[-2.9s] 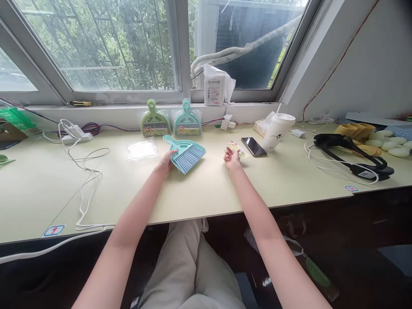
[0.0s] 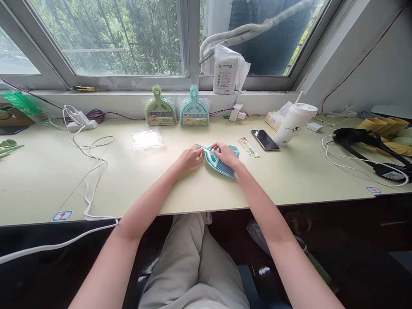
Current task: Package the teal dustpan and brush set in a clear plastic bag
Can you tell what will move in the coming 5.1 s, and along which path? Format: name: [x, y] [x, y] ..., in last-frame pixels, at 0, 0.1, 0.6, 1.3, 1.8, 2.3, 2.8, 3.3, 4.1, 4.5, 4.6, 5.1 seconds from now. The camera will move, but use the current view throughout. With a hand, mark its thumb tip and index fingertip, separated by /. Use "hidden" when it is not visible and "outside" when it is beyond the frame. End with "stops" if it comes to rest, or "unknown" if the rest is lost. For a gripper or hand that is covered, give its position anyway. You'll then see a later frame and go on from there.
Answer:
teal dustpan: [222, 159] [222, 159] [219, 158] [219, 158] [219, 159] [219, 149] [196, 139] [189, 136] [189, 137] [193, 138] [196, 140] [209, 145]
teal hand brush: [220, 160] [219, 161] [217, 160] [217, 160] [217, 161] [217, 151] [196, 142] [189, 137] [189, 139] [193, 140] [196, 143] [206, 146]
colorful label card: [248, 148] [248, 148] [248, 148] [248, 148] [248, 148] [248, 148] [243, 149] [213, 157] [209, 160] [215, 148] [215, 143] [206, 161]
left hand: [202, 156]/[204, 157] [200, 156]/[203, 151] [199, 156]/[203, 157] [198, 157]/[202, 158] [199, 156]/[204, 158] [215, 155]/[217, 149] [183, 140]/[183, 143] [182, 140]/[178, 140] [181, 141]/[178, 140] [185, 140]/[183, 139] [189, 140]/[188, 139] [203, 144]/[205, 144]
right hand: [214, 151]/[211, 151] [212, 153]/[209, 151] [207, 156]/[205, 152] [207, 156]/[205, 153] [209, 157]/[206, 153] [217, 143]/[216, 140] [228, 148]/[230, 141] [215, 154]/[210, 144] [209, 158]/[210, 148] [215, 143]/[212, 143] [218, 137]/[213, 138] [205, 146]/[203, 143]

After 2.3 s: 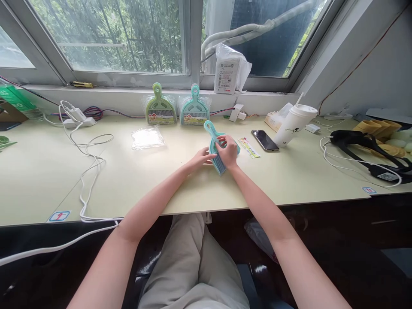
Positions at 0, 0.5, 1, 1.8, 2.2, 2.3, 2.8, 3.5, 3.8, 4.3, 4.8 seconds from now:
teal dustpan: [221, 149] [197, 138] [190, 135] [190, 136] [194, 137] [198, 139] [211, 144] [212, 147] [212, 147] [205, 136] [206, 138]
teal hand brush: [218, 150] [197, 141] [190, 136] [190, 138] [194, 139] [198, 142] [208, 145] [210, 147] [210, 147] [205, 138] [206, 138]
colorful label card: [249, 149] [244, 149] [214, 156] [210, 160] [216, 147] [217, 143] [208, 160] [215, 160] [213, 159] [212, 145] [210, 147]
left hand: [217, 154]/[218, 148] [185, 139]/[185, 141] [183, 139]/[179, 138] [183, 140]/[179, 138] [186, 138]/[185, 138] [190, 139]/[189, 138] [205, 143]/[207, 143] [212, 156]/[213, 145] [209, 159]/[210, 145] [205, 146]/[198, 136] [205, 148]/[199, 138]
right hand: [218, 142]/[218, 139] [229, 147]/[231, 140] [216, 154]/[211, 143] [210, 157]/[211, 147] [217, 142]/[213, 142] [220, 137]/[215, 137] [207, 145]/[205, 142] [221, 140]/[225, 129] [222, 143]/[225, 130] [206, 146]/[207, 134] [209, 146]/[213, 132]

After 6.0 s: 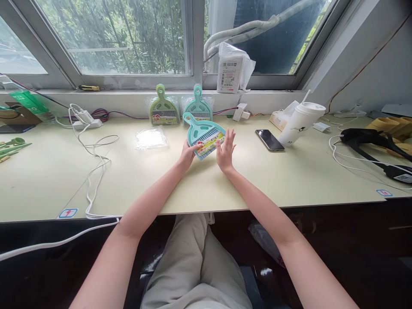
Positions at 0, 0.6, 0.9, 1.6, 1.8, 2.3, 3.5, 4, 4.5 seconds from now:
teal dustpan: [205, 136] [208, 138] [208, 137] [209, 138] [209, 138] [209, 140] [205, 146] [210, 142] [212, 134]
teal hand brush: [205, 137] [208, 138] [208, 137] [209, 138] [209, 138] [209, 140] [204, 146] [209, 142] [212, 135]
clear plastic bag: [151, 138] [151, 138] [151, 138] [151, 138] [150, 137] [165, 135] [179, 131] [186, 129] [195, 119]
left hand: [202, 145]/[197, 137] [206, 149]/[200, 139] [206, 149]/[201, 139] [178, 140]/[171, 132] [159, 139]/[148, 128] [176, 149]/[180, 145] [182, 148]/[183, 134] [188, 148]/[196, 135] [192, 134]/[181, 119]
right hand: [218, 140]/[227, 128] [213, 144]/[216, 143] [213, 144]/[216, 143] [215, 144]/[217, 142] [215, 145]/[217, 142] [215, 145]/[217, 142] [211, 150]/[213, 144] [214, 147]/[218, 143] [216, 142]/[220, 141]

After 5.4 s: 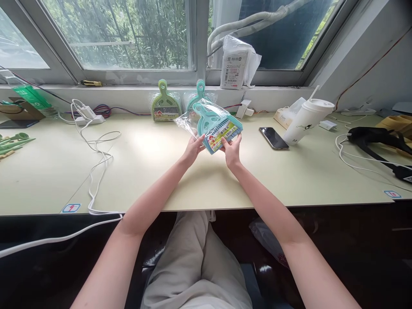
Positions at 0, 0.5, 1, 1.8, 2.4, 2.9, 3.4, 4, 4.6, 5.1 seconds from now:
clear plastic bag: [202, 118] [201, 115] [210, 120] [215, 123] [216, 124] [218, 125] [218, 125] [217, 125] [215, 125] [219, 124]
left hand: [206, 134]/[206, 129] [205, 133]/[209, 133] [216, 141]/[209, 133] [210, 137]/[208, 132] [210, 139]/[207, 134] [215, 139]/[212, 134] [214, 139]/[212, 133] [213, 138]/[208, 132] [209, 139]/[204, 130] [215, 140]/[213, 132]
right hand: [223, 135]/[239, 128] [220, 135]/[237, 126] [223, 136]/[244, 128] [224, 134]/[250, 131] [223, 133]/[253, 128] [228, 133]/[253, 124] unknown

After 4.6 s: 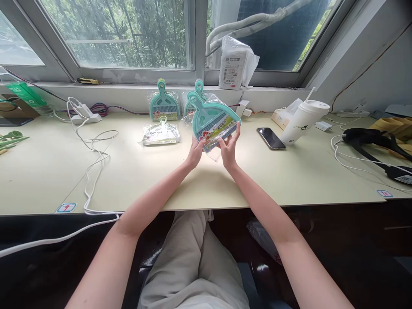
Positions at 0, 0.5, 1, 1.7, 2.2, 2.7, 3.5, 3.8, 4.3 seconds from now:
teal dustpan: [213, 122] [217, 121] [215, 123] [215, 122] [205, 125] [203, 131] [208, 134] [208, 136] [206, 134]
teal hand brush: [214, 124] [217, 123] [216, 124] [216, 124] [205, 126] [203, 132] [208, 135] [208, 137] [206, 135]
colorful label card: [218, 130] [221, 129] [220, 131] [220, 131] [208, 132] [204, 139] [210, 142] [209, 144] [205, 143]
clear plastic bag: [213, 124] [216, 123] [215, 125] [215, 125] [206, 127] [203, 132] [208, 135] stops
left hand: [207, 138]/[202, 129] [213, 140]/[211, 131] [208, 138]/[205, 131] [208, 139]/[204, 131] [194, 136]/[192, 130] [191, 139]/[193, 138] [196, 137]/[201, 139] [200, 148]/[201, 142] [191, 144]/[194, 137]
right hand: [216, 134]/[240, 119] [219, 134]/[245, 121] [217, 135]/[238, 119] [220, 134]/[241, 122] [235, 138]/[239, 122] [223, 135]/[221, 135] [228, 136]/[226, 133] [228, 135]/[229, 131] [217, 144]/[218, 139]

